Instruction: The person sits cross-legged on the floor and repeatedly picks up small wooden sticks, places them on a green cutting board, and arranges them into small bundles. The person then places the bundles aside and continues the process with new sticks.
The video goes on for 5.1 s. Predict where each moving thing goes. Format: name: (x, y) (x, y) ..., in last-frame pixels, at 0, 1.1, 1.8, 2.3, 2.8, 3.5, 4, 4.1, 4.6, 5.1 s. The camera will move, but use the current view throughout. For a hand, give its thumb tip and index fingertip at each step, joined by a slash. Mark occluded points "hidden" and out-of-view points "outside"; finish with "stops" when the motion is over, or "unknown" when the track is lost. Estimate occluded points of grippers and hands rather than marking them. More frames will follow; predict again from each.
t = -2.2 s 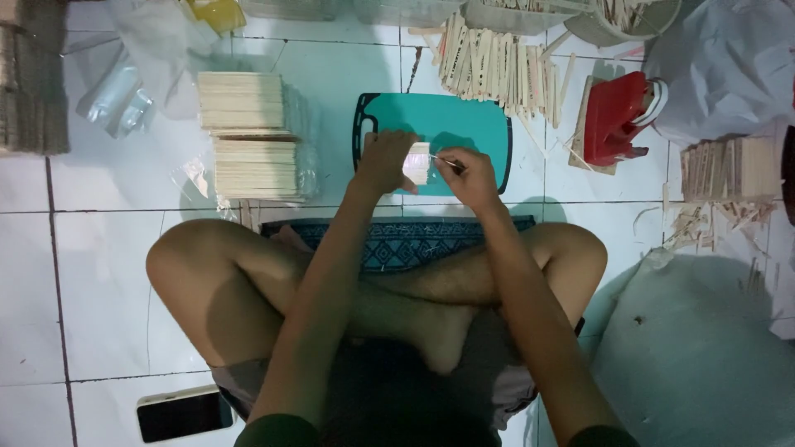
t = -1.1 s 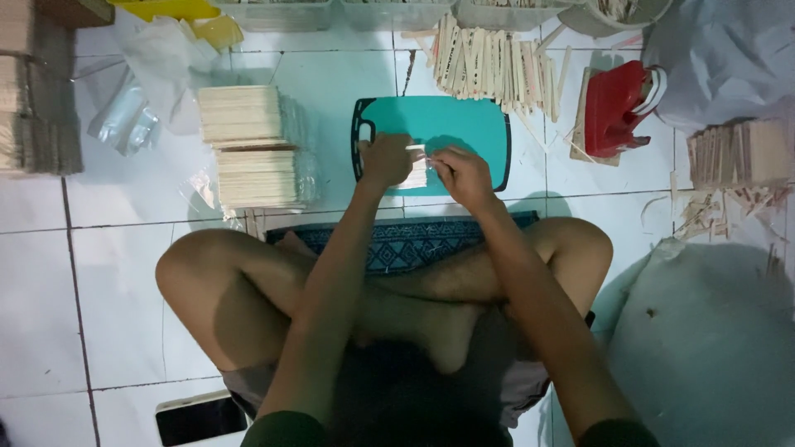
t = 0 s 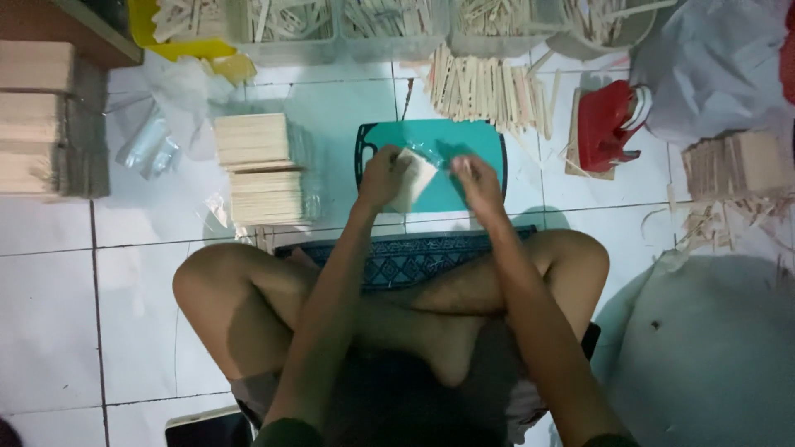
plastic-wrapped pack of wooden sticks: (411, 179) (416, 216) (396, 189) (387, 100) (353, 50) stops
plastic-wrapped pack of wooden sticks: (266, 196) (266, 196) (266, 196) (264, 190) (328, 165) (399, 151) (403, 154) (403, 152) (398, 156) (382, 150)
small bunch of wooden sticks: hidden hidden hidden hidden hidden hidden hidden (504, 58) (531, 72) (423, 140)
left hand: (409, 157)/(404, 153) (417, 173)/(419, 191) (388, 160)/(374, 143) (297, 210)/(300, 150) (351, 191)/(350, 137) (425, 174)/(420, 131) (425, 177)/(425, 132) (424, 176)/(426, 131) (425, 149)/(420, 121) (414, 137)/(425, 145)
right hand: (454, 156)/(453, 158) (427, 174)/(441, 201) (394, 213)/(401, 198) (404, 114)/(397, 115) (437, 131)/(434, 134) (498, 85)/(501, 83) (490, 62)/(495, 74) (491, 70)/(494, 84) (526, 73)/(543, 74) (424, 148)/(430, 159)

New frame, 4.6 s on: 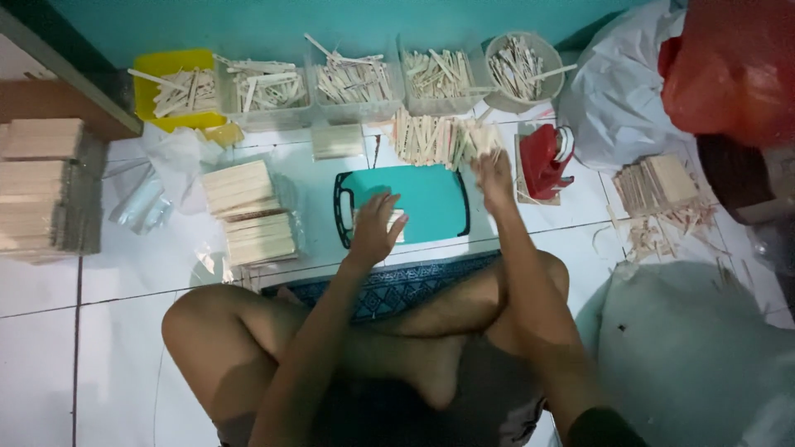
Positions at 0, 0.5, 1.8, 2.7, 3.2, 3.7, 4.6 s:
plastic-wrapped pack of wooden sticks: (383, 226) (368, 222) (368, 222) (368, 222) (383, 227) (385, 214) (385, 206)
small bunch of wooden sticks: (487, 149) (403, 211) (411, 224) (409, 227) (435, 211) (424, 219) (419, 220)
left hand: (406, 218)/(400, 195) (395, 209)/(405, 215) (406, 209)/(408, 208) (400, 210)/(400, 204) (391, 216)/(384, 204) (396, 224)/(388, 201) (400, 218)/(386, 193)
right hand: (483, 151)/(497, 150) (405, 217)/(411, 227) (406, 225)/(416, 223) (402, 227)/(402, 216) (426, 217)/(427, 217) (416, 233)/(414, 231) (411, 222)/(410, 219)

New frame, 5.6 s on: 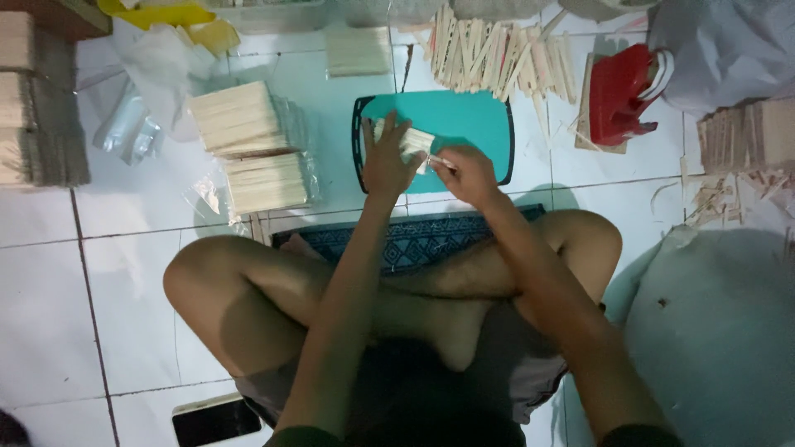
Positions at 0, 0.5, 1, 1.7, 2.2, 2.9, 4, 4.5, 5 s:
small bunch of wooden sticks: (439, 161) (458, 163) (451, 158) (462, 151) (463, 153) (450, 172) (451, 186) (442, 172) (442, 172)
left hand: (423, 150)/(407, 121) (404, 149)/(378, 118) (403, 149)/(372, 140) (398, 150)/(369, 141) (400, 147)/(371, 141) (404, 152)/(370, 141) (418, 157)/(420, 128) (422, 157)/(418, 127) (421, 159)/(412, 130)
right hand: (432, 164)/(436, 161) (461, 170)/(465, 157) (461, 164)/(462, 163) (448, 159)/(442, 156) (444, 162)/(440, 155) (441, 150)/(426, 155) (436, 166)/(436, 162) (436, 172)/(434, 167) (433, 172)/(434, 169)

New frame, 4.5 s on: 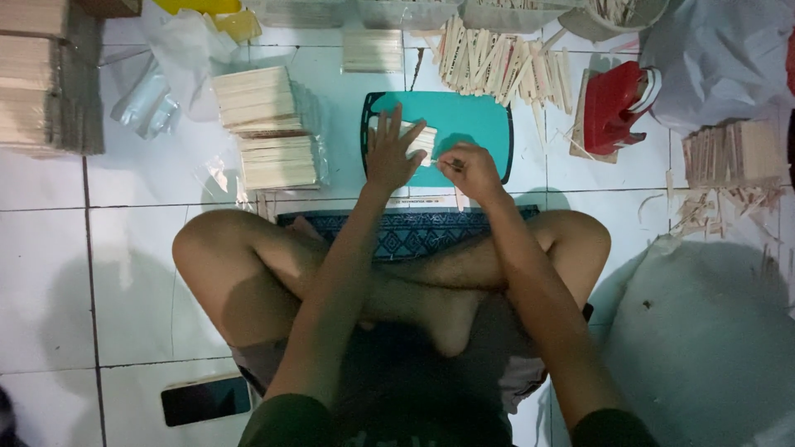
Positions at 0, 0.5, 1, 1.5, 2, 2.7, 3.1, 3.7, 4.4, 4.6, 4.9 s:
small bunch of wooden sticks: (445, 163) (445, 162) (440, 163) (437, 163) (434, 161) (436, 162) (433, 159) (434, 157) (441, 165) (448, 171) (445, 181)
left hand: (426, 148)/(425, 118) (425, 151)/(418, 122) (423, 152)/(419, 125) (422, 155)/(421, 128) (422, 153)/(418, 127) (426, 155)/(419, 126) (421, 154)/(416, 126) (422, 153)/(420, 125) (423, 148)/(415, 118) (418, 143)/(383, 112) (416, 142)/(384, 113)
right hand: (439, 162)/(437, 158) (436, 161)/(438, 159) (439, 163)/(436, 161) (435, 160)/(436, 161) (430, 162)/(430, 161) (429, 161)/(432, 162) (431, 162)/(434, 162) (432, 157)/(431, 157) (446, 162)/(448, 166) (454, 172)/(458, 176) (446, 168)/(450, 174)

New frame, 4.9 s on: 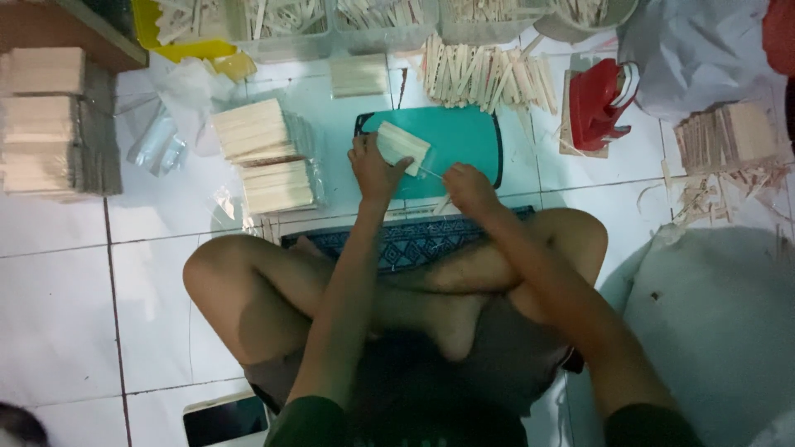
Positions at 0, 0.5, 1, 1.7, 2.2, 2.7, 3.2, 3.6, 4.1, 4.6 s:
small bunch of wooden sticks: (441, 192) (427, 171) (428, 173) (431, 172) (434, 203) (434, 203) hidden hidden hidden hidden
left hand: (409, 158)/(376, 133) (407, 156)/(376, 132) (407, 155)/(377, 129) (408, 162)/(383, 131) (395, 136)/(384, 157) (417, 156)/(398, 166) (408, 152)/(402, 154) (409, 146)/(397, 166) (413, 145)/(402, 159) (406, 138)/(395, 120)
right hand: (442, 180)/(447, 184) (422, 168)/(427, 175) (436, 173)/(437, 191) (418, 184)/(418, 179) (427, 165)/(433, 178) (369, 73)/(376, 60) (347, 114)/(356, 85) (347, 112)/(363, 87) (344, 96)/(353, 87) (456, 140)/(450, 138)

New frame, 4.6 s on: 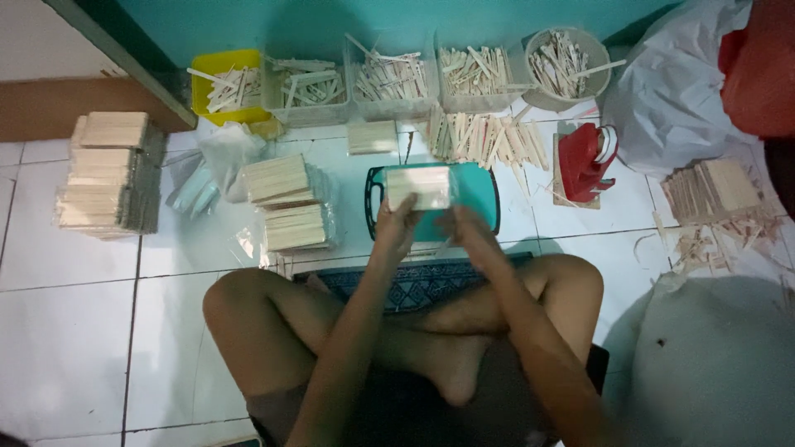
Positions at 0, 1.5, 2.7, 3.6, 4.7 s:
plastic-wrapped pack of wooden sticks: (419, 189) (442, 223) (415, 231) (375, 133) (389, 138)
plastic-wrapped pack of wooden sticks: (294, 227) (294, 227) (294, 227) (294, 227) (418, 215)
left hand: (415, 191)/(406, 177) (428, 204)/(438, 207) (417, 203)/(418, 206) (398, 204)/(386, 193) (421, 237)/(426, 188)
right hand: (459, 193)/(454, 192) (441, 208)/(451, 209) (440, 196)/(446, 224) (398, 140)/(394, 155) (458, 228)/(476, 232)

